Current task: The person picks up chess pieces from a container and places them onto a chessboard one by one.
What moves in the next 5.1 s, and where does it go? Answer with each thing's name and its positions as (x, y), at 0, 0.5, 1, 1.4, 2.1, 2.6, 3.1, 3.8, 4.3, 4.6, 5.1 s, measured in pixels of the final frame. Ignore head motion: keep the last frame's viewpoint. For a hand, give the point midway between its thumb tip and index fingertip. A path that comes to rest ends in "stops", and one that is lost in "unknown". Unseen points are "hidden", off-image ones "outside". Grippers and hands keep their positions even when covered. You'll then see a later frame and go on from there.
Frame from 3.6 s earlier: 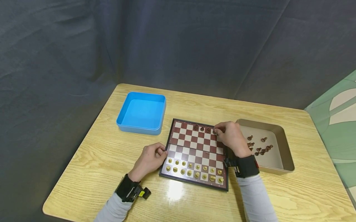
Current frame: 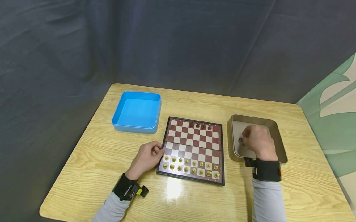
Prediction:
dark brown chess rook: (241, 139) (242, 134) (241, 129) (238, 125) (225, 125) (221, 124) (219, 127) (216, 128) stops
right hand: (248, 138) (249, 134) (248, 129) (245, 125) (232, 124) (228, 124) (225, 124) (222, 126) stops

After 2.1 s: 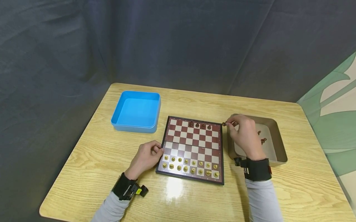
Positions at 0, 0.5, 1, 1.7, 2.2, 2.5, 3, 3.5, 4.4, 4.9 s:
dark brown chess rook: (225, 124) (221, 124) (218, 127) (216, 128) stops
right hand: (232, 124) (227, 123) (225, 124) (221, 126) (222, 127) (221, 126) (221, 127) (223, 125) (251, 120) (264, 117)

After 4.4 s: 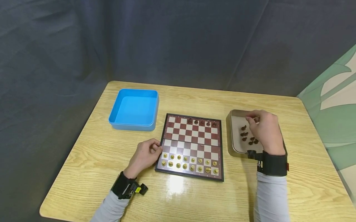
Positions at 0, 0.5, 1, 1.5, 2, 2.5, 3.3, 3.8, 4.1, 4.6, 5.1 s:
dark brown chess bishop: (257, 129) (257, 129) (257, 129) (257, 128) (256, 128) (256, 127) (250, 116) (228, 111) (213, 111) (197, 110) hidden
right hand: (251, 116) (264, 113) (264, 122) (264, 128) (263, 127) (263, 127) (256, 115) (235, 109) (219, 108) (202, 108) unknown

